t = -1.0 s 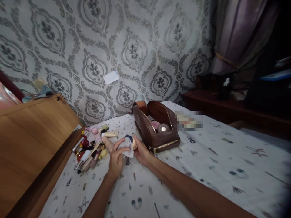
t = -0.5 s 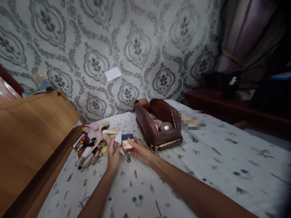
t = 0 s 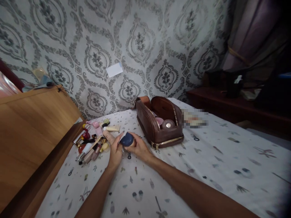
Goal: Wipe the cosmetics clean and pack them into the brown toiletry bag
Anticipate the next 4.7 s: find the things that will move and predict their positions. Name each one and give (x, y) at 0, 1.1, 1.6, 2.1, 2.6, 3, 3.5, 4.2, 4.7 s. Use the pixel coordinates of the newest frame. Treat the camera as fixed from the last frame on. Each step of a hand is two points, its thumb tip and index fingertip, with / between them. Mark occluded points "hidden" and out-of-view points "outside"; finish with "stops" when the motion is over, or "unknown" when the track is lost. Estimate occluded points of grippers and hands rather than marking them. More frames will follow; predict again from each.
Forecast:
small cream jar with blue lid: (128, 140) (126, 138) (125, 135) (129, 137) (126, 138) (125, 138) (126, 138) (130, 136) (133, 134)
white wipe: (122, 138) (120, 144) (117, 135) (124, 136) (122, 139) (119, 137) (121, 143) (124, 137) (124, 143)
left hand: (121, 142)/(125, 134) (129, 143)/(125, 138) (121, 137)/(122, 142) (131, 145)/(127, 139) (125, 141)/(124, 137) (119, 137)/(123, 137) (124, 140)/(124, 132) (123, 143)/(128, 135) (123, 145)/(127, 143)

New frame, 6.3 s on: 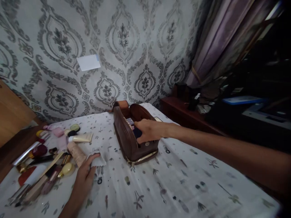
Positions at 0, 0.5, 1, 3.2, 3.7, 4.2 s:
white wipe: (97, 159) (99, 160) (99, 161) (99, 159) (101, 158) (103, 156)
left hand: (94, 164)/(99, 155) (95, 165)/(99, 157) (95, 165)/(100, 157) (96, 168)/(103, 159) unknown

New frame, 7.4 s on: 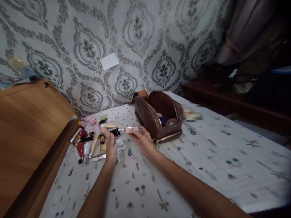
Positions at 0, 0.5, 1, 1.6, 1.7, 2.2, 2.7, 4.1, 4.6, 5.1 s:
white wipe: hidden (120, 147) (122, 147) (120, 144) (119, 143) (119, 135) (114, 139) (128, 139) (125, 143) (120, 140)
foundation bottle with black cap: (126, 130) (127, 132) (127, 134) (125, 136) (126, 134) (126, 138) (123, 139) (133, 128) (132, 130) (127, 136)
right hand: (133, 129)/(137, 128) (130, 132)/(134, 130) (129, 133)/(134, 133) (127, 134)/(131, 137) (128, 132)/(130, 135) (127, 134)/(128, 137) (125, 137)/(125, 138) (131, 132)/(133, 129) (133, 130)/(133, 128) (127, 136)/(128, 131)

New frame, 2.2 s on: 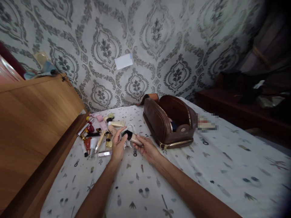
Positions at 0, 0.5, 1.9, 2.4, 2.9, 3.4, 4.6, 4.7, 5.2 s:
white wipe: (127, 134) (122, 137) (136, 139) (132, 143) (128, 139) (136, 141) (130, 138) (133, 141) (123, 137)
foundation bottle with black cap: (133, 138) (130, 139) (141, 130) (140, 131) (134, 136) (139, 130) (135, 137) stops
left hand: (127, 134)/(125, 127) (123, 133)/(122, 133) (135, 143)/(140, 136) (131, 141)/(135, 138) (127, 138)/(127, 129) (133, 143)/(138, 140) (129, 139)/(132, 134) (132, 141)/(136, 136) (124, 136)/(125, 132)
right hand: (135, 134)/(136, 138) (133, 137)/(132, 137) (140, 133)/(141, 131) (142, 131)/(142, 129) (135, 137)/(136, 132) (139, 132)/(140, 130) (135, 138)/(135, 135) (137, 136)/(138, 133) (138, 134)/(139, 131)

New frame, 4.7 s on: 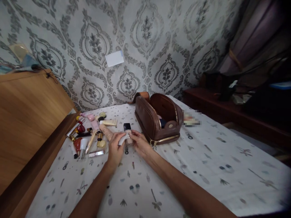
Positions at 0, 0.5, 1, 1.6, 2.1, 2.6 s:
white wipe: (124, 139) (114, 136) (122, 136) (118, 138) (126, 140) (122, 140)
left hand: (123, 139)/(127, 133) (115, 134)/(116, 131) (120, 141)/(124, 128) (119, 138)/(122, 134) (124, 143)/(130, 135) (129, 139)/(127, 137)
right hand: (128, 134)/(129, 131) (129, 131)/(130, 129) (126, 134)/(127, 129) (131, 129)/(133, 127) (130, 133)/(131, 129) (131, 130)/(133, 127)

